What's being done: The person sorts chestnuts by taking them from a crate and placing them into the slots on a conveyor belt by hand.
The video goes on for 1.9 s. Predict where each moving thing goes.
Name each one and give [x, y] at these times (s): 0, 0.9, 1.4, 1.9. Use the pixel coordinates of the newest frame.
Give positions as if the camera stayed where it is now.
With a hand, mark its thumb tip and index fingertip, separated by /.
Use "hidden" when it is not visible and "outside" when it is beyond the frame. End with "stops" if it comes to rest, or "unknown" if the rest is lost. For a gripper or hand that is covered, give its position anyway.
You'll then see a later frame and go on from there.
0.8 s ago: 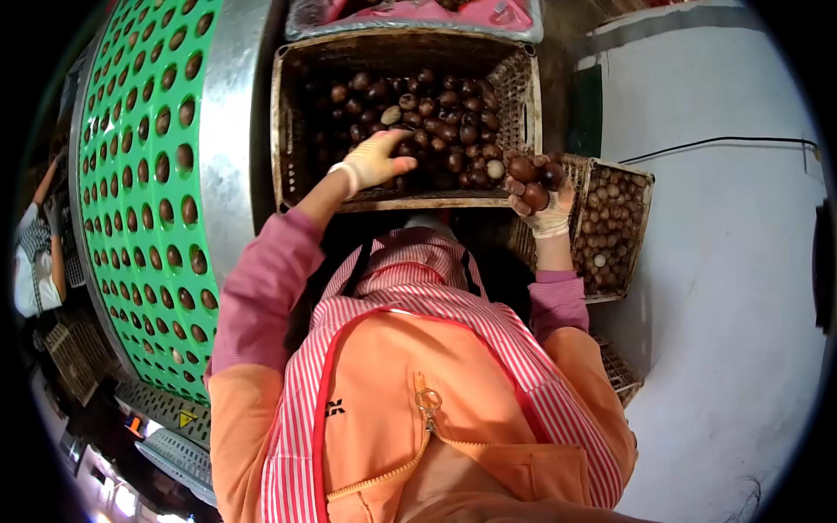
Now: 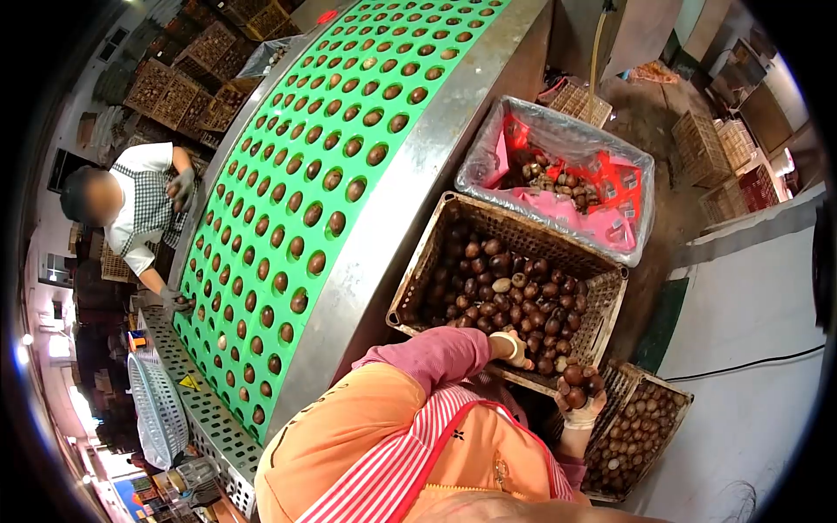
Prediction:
handful of dark brown chestnuts: [577, 384] [550, 398] [336, 364] hidden
small handful of dark brown chestnuts: hidden hidden [317, 382] [275, 356]
left hand: [529, 370]/[523, 346] [492, 372]/[497, 359] [314, 388]/[328, 376] [283, 363]/[272, 353]
right hand: [603, 391]/[588, 371] [567, 395]/[560, 375] [325, 372]/[334, 354] [278, 312]/[271, 309]

